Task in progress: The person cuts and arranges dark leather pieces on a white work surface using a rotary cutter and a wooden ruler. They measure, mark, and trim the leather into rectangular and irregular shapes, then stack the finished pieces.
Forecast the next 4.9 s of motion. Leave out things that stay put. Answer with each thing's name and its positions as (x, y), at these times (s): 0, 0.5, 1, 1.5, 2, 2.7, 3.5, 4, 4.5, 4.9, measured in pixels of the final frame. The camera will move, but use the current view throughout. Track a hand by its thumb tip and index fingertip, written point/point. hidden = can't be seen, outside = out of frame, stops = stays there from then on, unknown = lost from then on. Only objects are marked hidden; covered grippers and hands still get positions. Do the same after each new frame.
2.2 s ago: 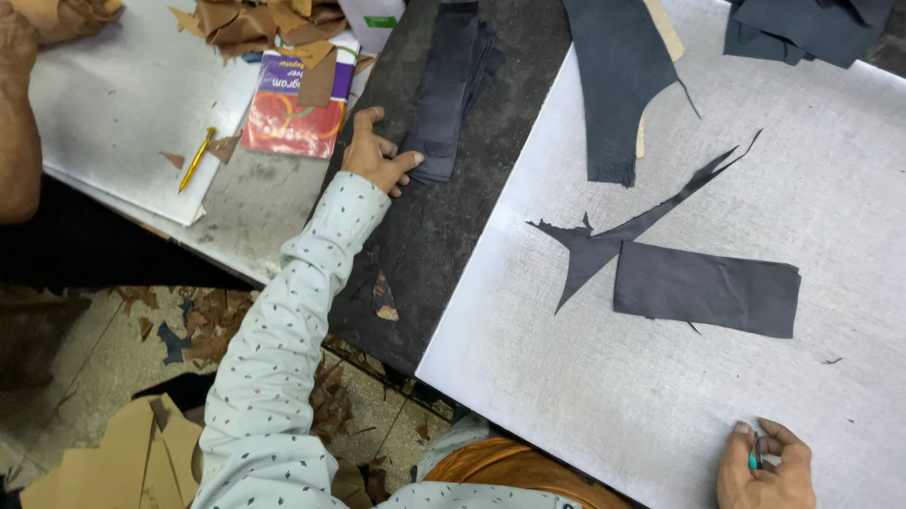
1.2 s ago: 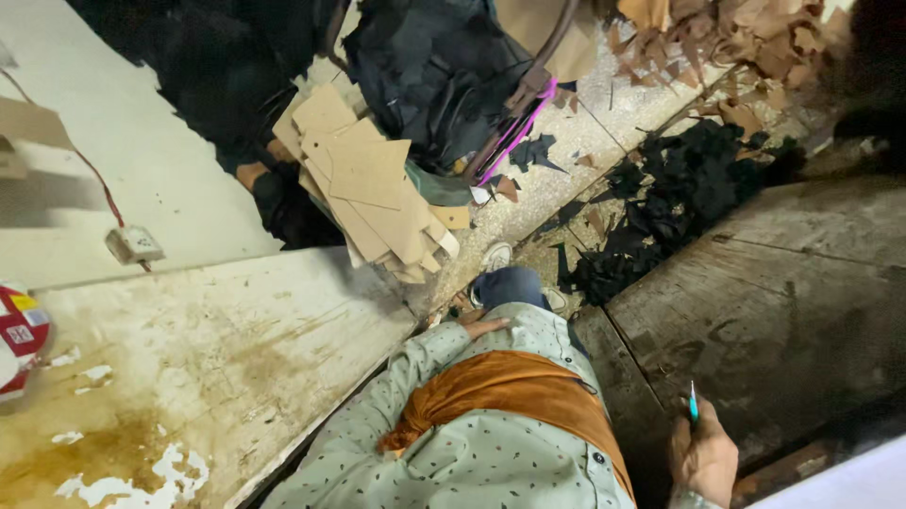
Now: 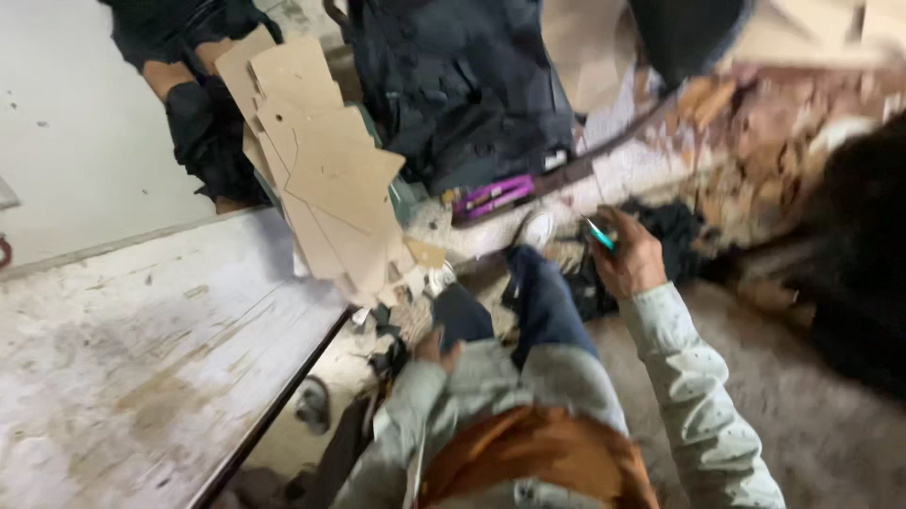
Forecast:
teal utility knife: (602, 236) (473, 106) (446, 260) (514, 132) (503, 98) (510, 100) (500, 34) (498, 95) (493, 94) (528, 103)
bunch of dark leather scraps: hidden hidden (432, 204) (432, 286) (435, 265) (435, 219) (427, 232) (437, 254) (439, 254) (441, 263)
dark leather offcut: hidden hidden hidden hidden hidden (490, 117) (451, 79) (465, 124) (461, 114) (477, 121)
left hand: (470, 337)/(444, 314) (494, 330)/(445, 299) (426, 230)/(422, 221) (410, 271)/(409, 259) (408, 256)/(408, 247) (414, 209)/(416, 207) (406, 225)/(409, 225) (419, 245)/(423, 245) (418, 246)/(423, 247) (417, 250)/(413, 252)
right hand: (598, 242)/(604, 214) (475, 121)/(468, 80) (458, 257)/(442, 239) (517, 137)/(513, 114) (499, 108)/(506, 98) (498, 118)/(510, 102) (473, 58)/(472, 46) (488, 112)/(506, 107) (478, 115)/(497, 97) (516, 125)/(523, 113)

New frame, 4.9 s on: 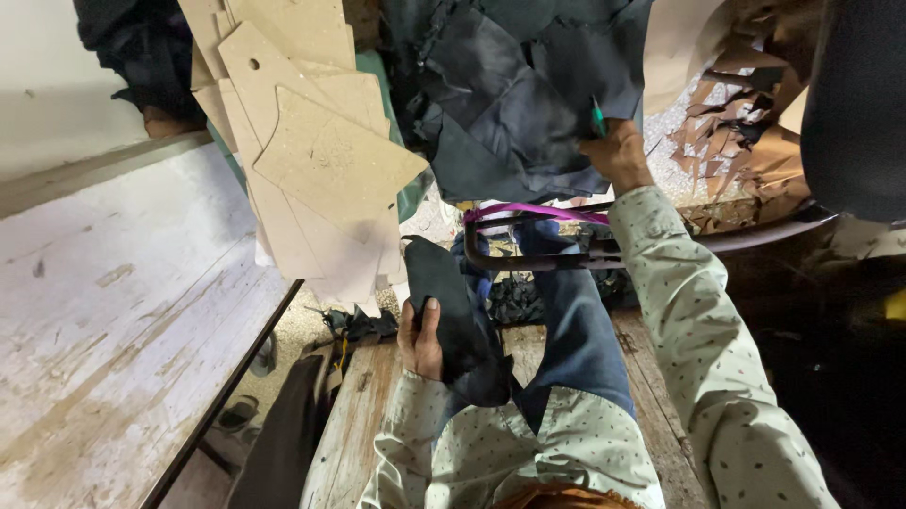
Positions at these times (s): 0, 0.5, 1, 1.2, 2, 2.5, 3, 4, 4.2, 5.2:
teal utility knife: (599, 117) (604, 127) (600, 126) (535, 188) (534, 129) (710, 89) (541, 182) (715, 250) (796, 358) outside
curved black leather piece with a hole: hidden hidden hidden hidden hidden hidden (576, 140) (650, 189) (745, 267) outside
bunch of dark leather scraps: (456, 318) (439, 305) (443, 300) (456, 294) (437, 320) (442, 301) (442, 292) (443, 56) (527, 47) hidden
left hand: (431, 300)/(421, 291) (436, 302)/(398, 266) (433, 301)/(415, 263) (439, 276)/(425, 247) (432, 319)/(424, 302) (438, 308)/(427, 293) (439, 306)/(426, 292) (490, 142)/(474, 110) (534, 156)/(524, 86) outside
right hand: (576, 142)/(587, 127) (590, 147)/(600, 136) (581, 142)/(591, 134) (542, 210)/(546, 196) (521, 147)/(546, 126) (663, 90)/(671, 81) (546, 181)/(540, 169) (683, 244)/(689, 232) (756, 336)/(762, 320) outside

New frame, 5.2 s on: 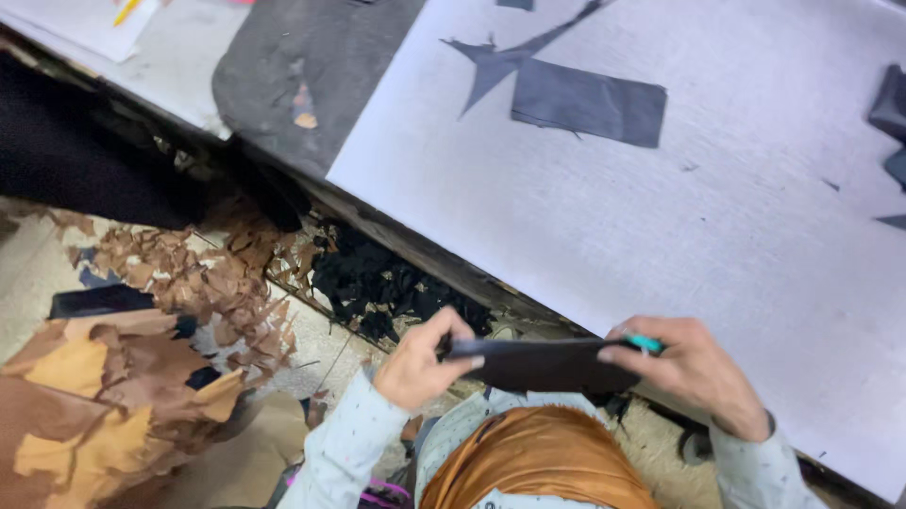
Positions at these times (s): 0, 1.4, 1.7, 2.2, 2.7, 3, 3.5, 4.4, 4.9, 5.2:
teal utility knife: (641, 344) (876, 461) outside outside (870, 380) (832, 368) (708, 239) (687, 270) (734, 317) (727, 318)
curved black leather piece with a hole: (545, 363) (668, 230) (653, 236) (631, 233) (628, 234) stops
wide tan template with handwriting: hidden outside outside outside (813, 282) (827, 286) (640, 204) (644, 201) (635, 205) (639, 197)
left hand: (474, 358)/(458, 346) (626, 302)/(645, 213) (588, 271)/(597, 197) (571, 256)/(569, 176) (552, 248)/(559, 176) (550, 236)/(556, 171) (548, 201)/(556, 182) (560, 193)/(572, 175) stops
right hand: (604, 354)/(607, 343) (876, 448)/(901, 455) outside outside (855, 356)/outside (799, 353)/(825, 357) (694, 239)/(703, 225) (681, 263)/(707, 244) (730, 327)/(734, 321) (720, 319)/(733, 314)

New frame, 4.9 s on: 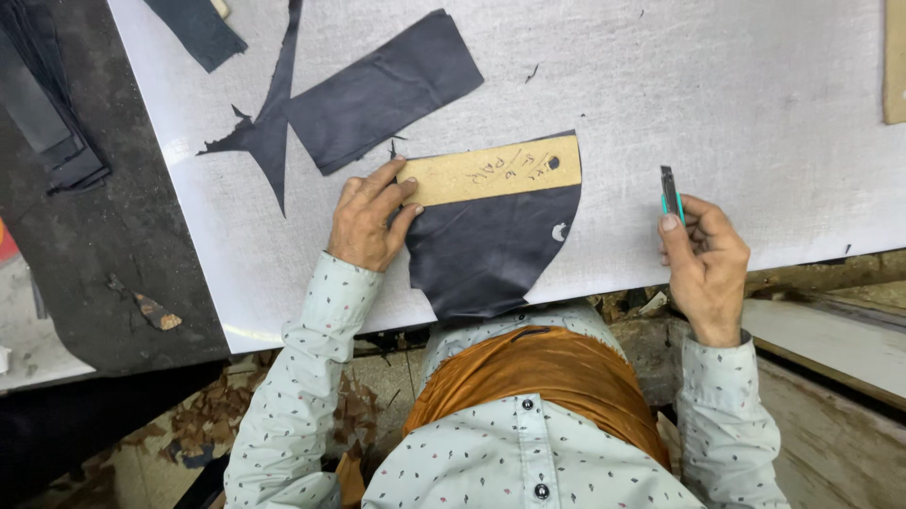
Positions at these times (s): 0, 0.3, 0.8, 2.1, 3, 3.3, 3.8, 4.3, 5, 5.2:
teal utility knife: (670, 198) (661, 211) (648, 199) (617, 181) (617, 240) (431, 223) (433, 268) (606, 167) (713, 95) (688, 201)
wide tan template with handwriting: (491, 170) (485, 168) (484, 165) (508, 158) (511, 158) (519, 161) (523, 162) (459, 131) (400, 145) (496, 211)
wide black leather strip: hidden hidden hidden hidden hidden hidden hidden (513, 160) (576, 64) (576, 64)
left hand: (420, 205)/(413, 179) (419, 205)/(414, 179) (421, 207)/(414, 178) (459, 155)/(463, 159) (484, 193)/(540, 154) (483, 166)/(526, 144) (470, 170)/(518, 134) (420, 181)/(433, 130) (374, 199)/(359, 148) (442, 249)/(442, 201)
right hand: (671, 215)/(674, 199) (654, 218)/(666, 200) (636, 200)/(644, 189) (538, 191)/(522, 176) (602, 227)/(605, 206) (425, 224)/(427, 201) (442, 275)/(443, 251) (575, 165)/(603, 136) (689, 93)/(706, 80) (668, 187)/(682, 180)

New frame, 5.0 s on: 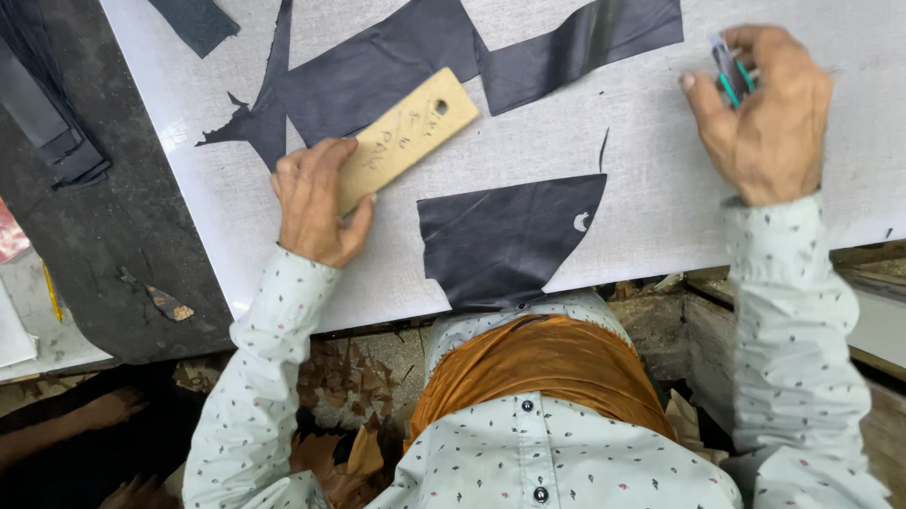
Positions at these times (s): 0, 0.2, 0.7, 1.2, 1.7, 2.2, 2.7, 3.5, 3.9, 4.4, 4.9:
teal utility knife: (732, 76) (702, 191) (624, 197) (693, 132) outside (623, 150) (668, 195) (708, 180) (533, 210) (715, 158) (660, 129)
curved black leather piece with a hole: (507, 238) (507, 238) (500, 241) (592, 204) (578, 195) (570, 229) stops
wide tan template with handwriting: (396, 141) (498, 208) (394, 156) (383, 158) stops
narrow plain tan template: outside outside outside outside outside (564, 187) (566, 166) (567, 162) (587, 160) (588, 154) (591, 153)
left hand: (374, 197)/(355, 146) (444, 247)/(442, 199) (366, 211)/(354, 160) (545, 277)/(533, 200) (561, 270)/(516, 184) (488, 238)/(480, 207) (499, 214)/(493, 182) (499, 212)/(496, 176) (538, 187)/(593, 149) (537, 176)/(591, 154) (549, 191)/(614, 148)
right hand: (705, 75)/(724, 61) (681, 176)/(696, 168) (592, 198)/(620, 181) (685, 131)/(702, 128) outside (615, 165)/(612, 152) (673, 202)/(656, 156) (686, 189)/(693, 158) (547, 222)/(523, 205) (666, 168)/(646, 156) (664, 147)/(670, 127)

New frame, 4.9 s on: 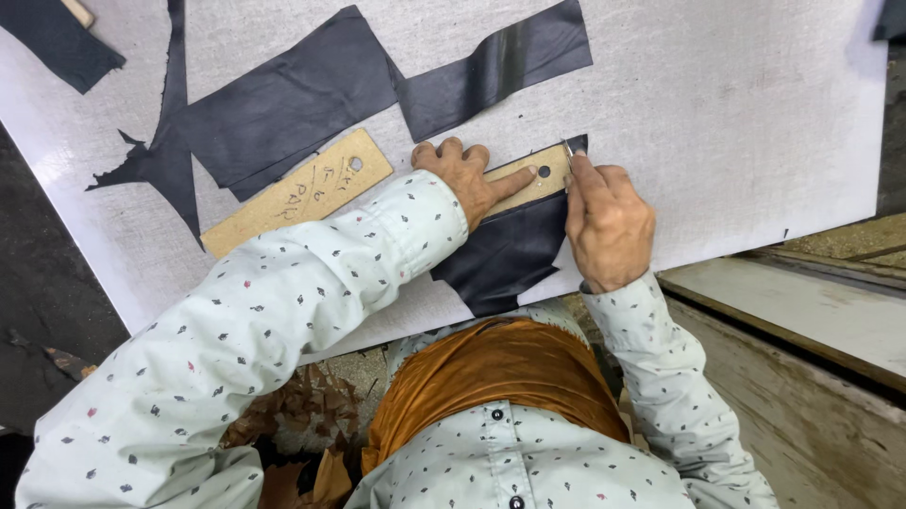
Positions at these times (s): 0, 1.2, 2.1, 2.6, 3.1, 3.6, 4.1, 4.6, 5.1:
teal utility knife: (573, 158) (569, 174) (504, 50) outside (495, 37) (527, 51) (558, 33) (574, 80) (596, 145)
narrow plain tan template: (510, 184) (363, 164) (364, 182) stops
wide black leather strip: (494, 68) (494, 68) (423, 76) (366, 85) stops
narrow black leather strip: hidden (487, 196) (457, 67) outside (285, 25) (226, 101) outside outside hidden
left hand: (475, 220)/(535, 175) (432, 219)/(402, 168) (412, 87)/(412, 39) outside outside (207, 102)/(207, 50) outside outside (280, 251)/(229, 219)
right hand: (578, 176)/(582, 156) (539, 187)/(567, 155) (476, 83)/(507, 20) outside (456, 41)/outside (498, 61)/(516, 37) (527, 41)/(544, 18) (476, 67)/(489, 36) (567, 147)/(580, 113)

